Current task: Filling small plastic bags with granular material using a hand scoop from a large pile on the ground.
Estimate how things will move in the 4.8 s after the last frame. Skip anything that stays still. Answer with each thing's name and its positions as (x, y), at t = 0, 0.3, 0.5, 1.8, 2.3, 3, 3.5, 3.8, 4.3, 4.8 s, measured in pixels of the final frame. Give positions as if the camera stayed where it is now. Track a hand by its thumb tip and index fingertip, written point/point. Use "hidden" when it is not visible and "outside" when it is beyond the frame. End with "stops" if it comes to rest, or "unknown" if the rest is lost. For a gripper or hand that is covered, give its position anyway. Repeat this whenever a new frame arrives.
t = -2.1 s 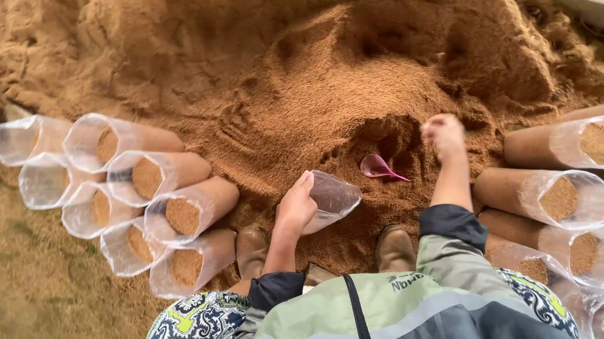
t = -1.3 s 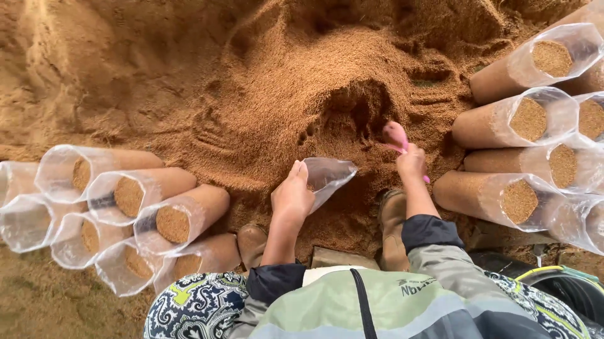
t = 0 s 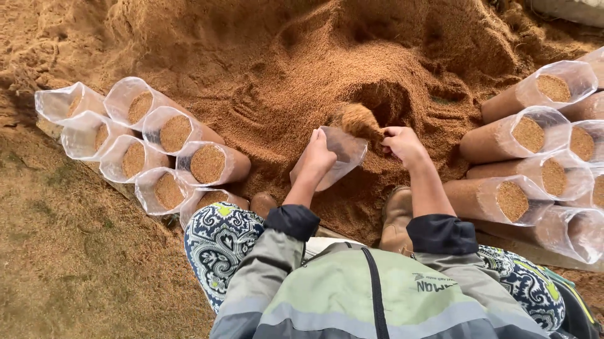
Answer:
pink plastic scoop: (366, 126) (353, 134) (382, 118) (375, 125) (331, 102) (377, 142) (368, 138) (371, 106) (357, 77) (351, 86)
clear plastic bag: (335, 156) (330, 158) (324, 151) (318, 115) stops
left hand: (330, 161)/(322, 131) (322, 159)/(316, 135) (314, 166)/(308, 135) (302, 128)/(299, 98) (305, 130)/(301, 98) (300, 127)/(294, 97) (298, 130)/(294, 98) (302, 135)/(298, 97) (300, 135)/(295, 101) (298, 129)/(293, 99)
right hand: (382, 145)/(378, 135) (369, 144)/(362, 139) (393, 139)/(394, 125) (385, 140)/(387, 133) (350, 122)/(344, 110) (372, 157)/(373, 153) (372, 148)/(373, 143) (379, 123)/(382, 115) (371, 98)/(370, 87) (365, 97)/(360, 94)

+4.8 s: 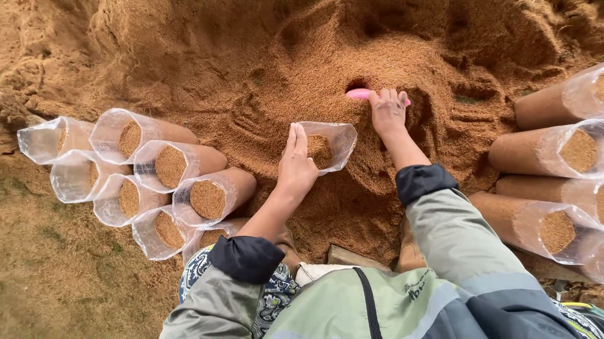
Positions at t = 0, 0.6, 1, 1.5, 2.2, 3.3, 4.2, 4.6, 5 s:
pink plastic scoop: (364, 95) (403, 81) (408, 135) (379, 152) (377, 121) (377, 167) (355, 130) (391, 105) (392, 138)
right hand: (380, 104)/(375, 102) (420, 94)/(415, 90) (421, 147)/(415, 139) (386, 169)/(389, 161) (397, 144)/(392, 129) (376, 174)/(380, 167) (370, 156)/(369, 140) (399, 129)/(400, 119) (400, 154)/(391, 148)

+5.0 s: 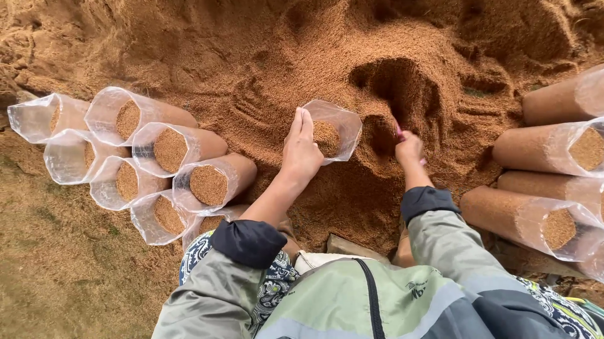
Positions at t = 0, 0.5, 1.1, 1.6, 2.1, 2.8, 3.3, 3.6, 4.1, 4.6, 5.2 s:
pink plastic scoop: (397, 130) (385, 143) (355, 114) (410, 166) (380, 159) (387, 110) (381, 93) (419, 121) (383, 161) (392, 109) (395, 96)
left hand: (313, 149)/(306, 112) (313, 149)/(307, 111) (313, 151)/(307, 110) (308, 156)/(304, 114) (307, 155)/(302, 114) (313, 156)/(307, 112) (309, 161)/(304, 113) (310, 153)/(304, 114) stops
right hand: (405, 147)/(396, 139) (393, 156)/(394, 145) (375, 139)/(372, 122) (418, 175)/(426, 176) (380, 162)/(382, 156) (404, 137)/(402, 120) (390, 123)/(392, 107) (426, 140)/(424, 134) (385, 164)/(389, 153) (400, 136)/(401, 116) (399, 128)/(405, 113)

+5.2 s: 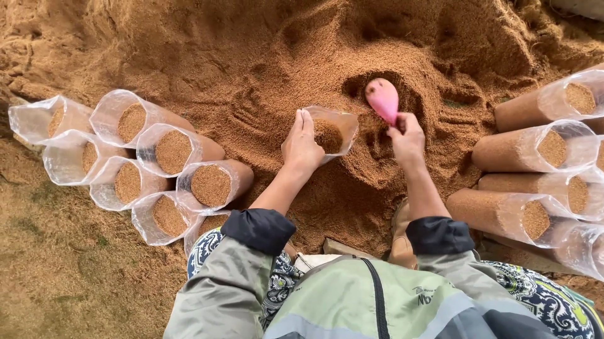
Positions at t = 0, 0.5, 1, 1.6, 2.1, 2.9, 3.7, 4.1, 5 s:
pink plastic scoop: (384, 103) (363, 171) (367, 144) (343, 119) (341, 106) (366, 131) (372, 149) (367, 108) (362, 173)
right hand: (388, 132)/(393, 118) (364, 176)/(369, 168) (374, 158)/(374, 149) (368, 136)/(362, 121) (360, 112)/(354, 109) (374, 142)/(378, 134) (379, 158)/(380, 153) (378, 133)/(371, 120) (373, 183)/(373, 176)

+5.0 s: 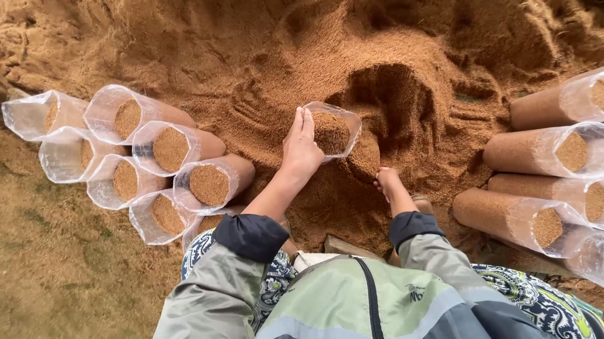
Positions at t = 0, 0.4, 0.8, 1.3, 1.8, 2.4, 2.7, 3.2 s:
pink plastic scoop: (367, 164) (375, 126) (365, 102) (382, 98) (394, 120) stops
clear plastic bag: (331, 132) (330, 129) (327, 133) (333, 135) (347, 178) (361, 230) (363, 234) (366, 225)
left hand: (308, 151)/(306, 111) (305, 151)/(306, 111) (308, 155)/(305, 113) (312, 158)/(312, 118) (319, 201)/(326, 155) (337, 244)/(342, 210) (336, 241)/(345, 207) (340, 234)/(349, 207)
right hand: (378, 175)/(378, 167) (382, 144)/(381, 137) (377, 129)/(372, 115) (359, 128)/(373, 111) (376, 166)/(374, 164) (379, 223)/(380, 219) (389, 231)/(383, 227) (390, 222)/(389, 220)

